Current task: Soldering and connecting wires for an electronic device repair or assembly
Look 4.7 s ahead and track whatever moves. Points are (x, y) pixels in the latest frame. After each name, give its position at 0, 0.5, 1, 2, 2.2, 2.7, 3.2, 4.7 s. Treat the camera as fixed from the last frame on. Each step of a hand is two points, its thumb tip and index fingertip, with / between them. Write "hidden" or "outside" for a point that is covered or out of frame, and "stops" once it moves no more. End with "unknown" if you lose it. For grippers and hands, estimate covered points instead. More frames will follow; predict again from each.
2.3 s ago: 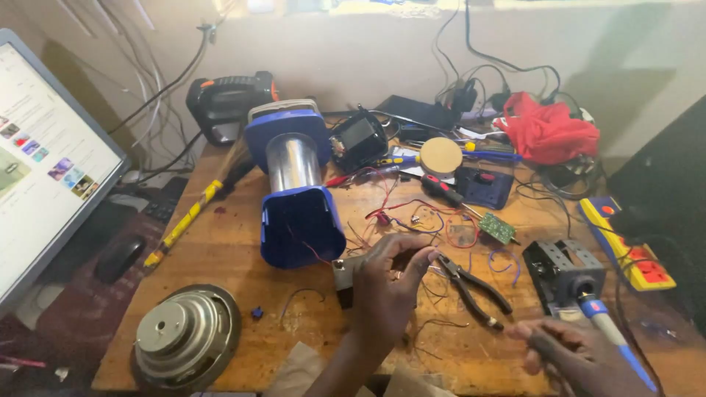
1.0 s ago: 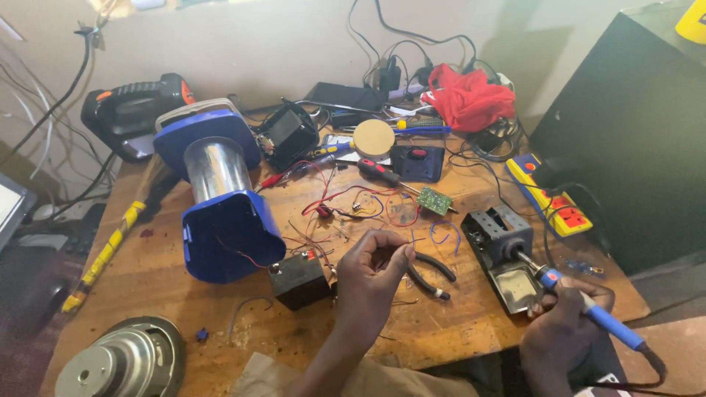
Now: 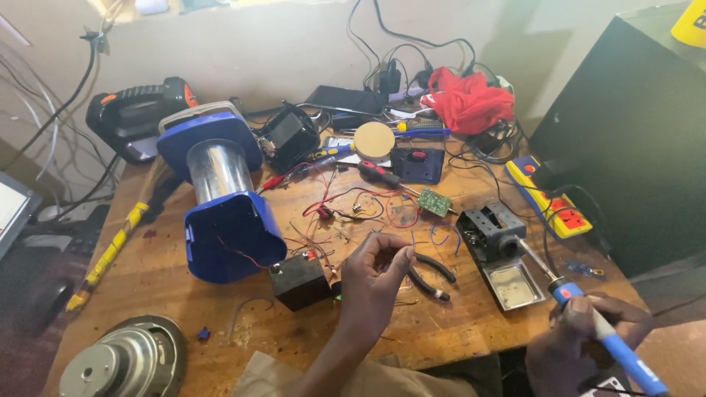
blue and grey soldering iron: (590, 318) (476, 309) (471, 312) (564, 316) (550, 317) (497, 314) (498, 314) (517, 296)
thin dark red wire: (417, 243) (405, 229) (402, 230) (409, 231) (411, 231) (414, 237) (416, 241) (394, 230)
left hand: (411, 249)/(410, 253) (399, 236)/(398, 236) (399, 237)/(397, 237) (401, 237)/(402, 238) (404, 237)/(404, 245) (408, 243)/(408, 248) (409, 252)/(409, 252) (384, 238)/(382, 239)
right hand: (583, 298)/(588, 307) (464, 307)/(485, 298) (460, 309)/(483, 305) (562, 296)/(581, 306) (542, 308)/(565, 308) (489, 311)/(513, 303) (490, 311)/(515, 303) (510, 285)/(527, 279)

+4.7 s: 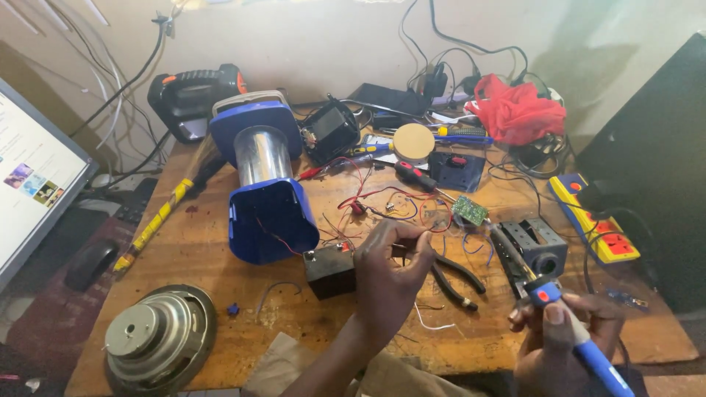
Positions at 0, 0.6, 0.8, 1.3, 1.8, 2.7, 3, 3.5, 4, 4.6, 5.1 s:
blue and grey soldering iron: (560, 313) (492, 304) (492, 297) (472, 283) (489, 231) (484, 271) (483, 271) (484, 274) (484, 277) (486, 278) (489, 280)
short white wire: (429, 325) (425, 316) (424, 308) (419, 295) (443, 242) (404, 192) (402, 193) (401, 195) (397, 198) (391, 201) (389, 203)
thin dark red wire: (437, 230) (426, 220) (425, 218) (425, 215) (439, 235) hidden hidden hidden hidden hidden hidden
left hand: (426, 237)/(424, 238) (417, 233)/(414, 236) (414, 227)/(414, 232) (412, 226)/(413, 231) (439, 244)/(437, 243) (405, 204)/(409, 202) (404, 202)/(410, 196) (404, 202)/(408, 198) stops
right hand: (553, 301)/(572, 298) (453, 318)/(484, 300) (454, 308)/(483, 294) (437, 296)/(464, 281) (454, 242)/(484, 224) (483, 278)/(472, 275) (485, 280)/(473, 275) (487, 284)/(473, 277) (488, 287)/(477, 282) (488, 291)/(475, 283) (492, 293)/(480, 286)

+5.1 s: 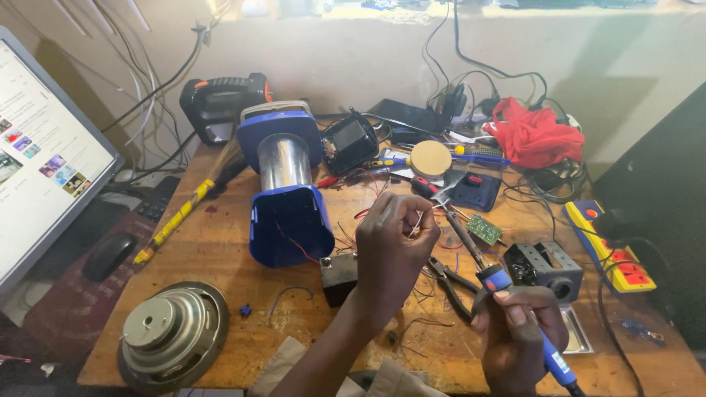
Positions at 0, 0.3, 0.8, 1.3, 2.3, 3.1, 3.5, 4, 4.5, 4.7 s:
blue and grey soldering iron: (509, 298) (509, 298) (508, 298) (510, 299) (513, 301) (490, 284) (453, 290) (517, 273) (531, 297) (516, 310)
short white wire: (424, 215) (426, 217) (428, 222) (427, 222) (426, 223) (425, 201) (407, 219) (461, 267) (451, 269) (447, 269)
thin dark red wire: hidden hidden hidden hidden hidden hidden hidden (470, 256) (450, 231) (448, 226)
left hand: (425, 218)/(430, 216) (428, 220)/(432, 219) (428, 224)/(435, 220) (428, 221)/(435, 217) (428, 223)/(432, 222) (423, 208)/(421, 208) (423, 221)/(415, 206) (467, 279)/(465, 265) (436, 242)/(436, 241) (432, 239)/(437, 230)
right hand: (511, 311)/(498, 304) (509, 312)/(498, 302) (511, 311)/(499, 302) (511, 313)/(501, 305) (514, 310)/(502, 306) (456, 299)/(476, 271) (427, 290)/(432, 290) (476, 270)/(508, 257) (534, 304)/(525, 298) (513, 320)/(505, 313)

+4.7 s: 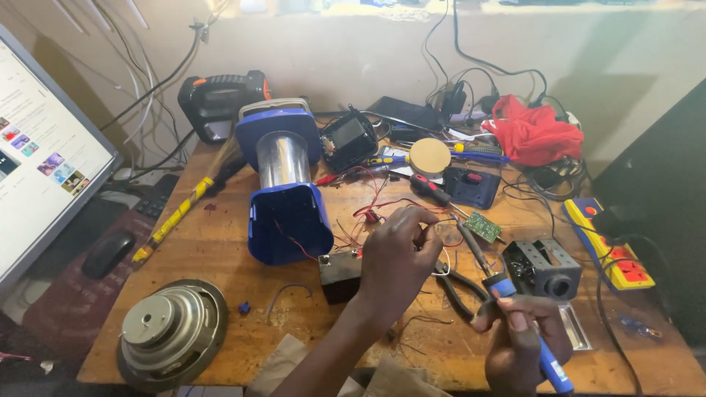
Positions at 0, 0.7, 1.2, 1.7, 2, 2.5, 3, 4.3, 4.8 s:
blue and grey soldering iron: (513, 305) (488, 312) (500, 315) (487, 310) (482, 311) (490, 308) (496, 311) (517, 310) (498, 280)
thin dark red wire: (446, 222) (389, 263) hidden hidden hidden hidden hidden hidden (452, 227)
left hand: (430, 235)/(435, 226) (377, 265)/(373, 267) (434, 257)/(426, 251) (430, 259)/(420, 257) (429, 260)/(421, 258) (425, 262)/(424, 261) (425, 265)/(427, 271) (418, 261)/(423, 271) (449, 230)/(442, 239)
right hand: (510, 315)/(502, 308) (490, 322)/(492, 303) (494, 309)/(499, 311) (477, 306)/(483, 305) (472, 306)/(478, 308) (481, 298)/(488, 304) (489, 302)/(497, 308) (514, 306)/(520, 306) (464, 296)/(492, 274)

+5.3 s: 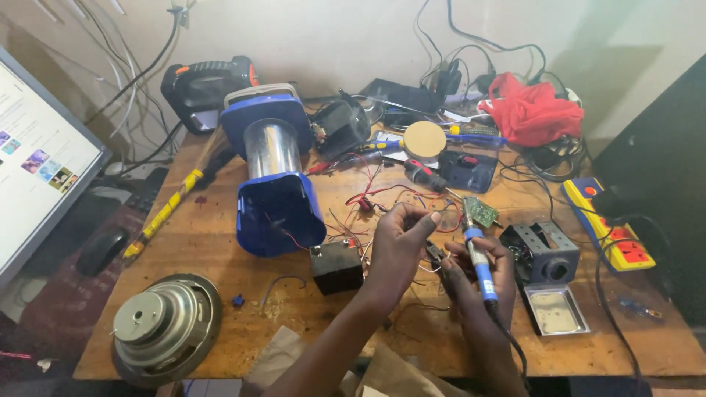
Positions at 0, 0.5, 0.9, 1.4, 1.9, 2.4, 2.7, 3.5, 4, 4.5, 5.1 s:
blue and grey soldering iron: (479, 254) (483, 246) (483, 250) (482, 283) (477, 300) (476, 300) (476, 301) (479, 301) (486, 300) stops
left hand: (437, 215)/(432, 222) (422, 245)/(434, 240) (411, 249)/(413, 252) (416, 250)/(418, 248) (414, 252)/(418, 249) (417, 249)/(419, 249) (415, 244)/(417, 250) (417, 246)/(416, 259) (423, 247)/(415, 258) (424, 249)/(418, 261) (416, 250)/(413, 261)
right hand: (448, 263)/(472, 242) (452, 244)/(479, 234) (460, 248)/(477, 241) (474, 282)/(474, 278) (472, 306)/(469, 301) (469, 306)/(465, 307) (470, 305)/(467, 302) (472, 308)/(468, 305) (482, 301)/(480, 296) stops

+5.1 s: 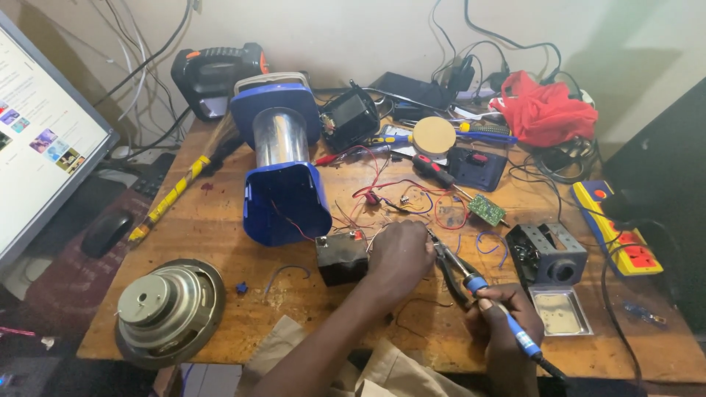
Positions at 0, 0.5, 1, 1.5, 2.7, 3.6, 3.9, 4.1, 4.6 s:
blue and grey soldering iron: (491, 301) (491, 302) (483, 307) (486, 302) (585, 313) stops
short white wire: hidden hidden hidden hidden (436, 216) (438, 265) (437, 274) (435, 278) (414, 245)
thin dark red wire: hidden hidden hidden hidden (524, 320) (428, 243) (423, 251) (419, 255) (418, 244)
left hand: (422, 246)/(418, 256) (425, 244)/(420, 256) (422, 246)/(417, 257) (431, 247)/(421, 254) (428, 220)/(427, 219) (425, 276)/(415, 265) (425, 280)/(403, 271) (425, 287)/(411, 269) (404, 247)/(410, 251)
right hand: (484, 302)/(483, 299) (480, 304)/(476, 301) (477, 310)/(472, 306) (476, 307)/(474, 304) (539, 308)/(511, 305) (442, 239)/(435, 241) (435, 261)/(423, 249) (424, 260)/(425, 263) (428, 249)/(423, 244)

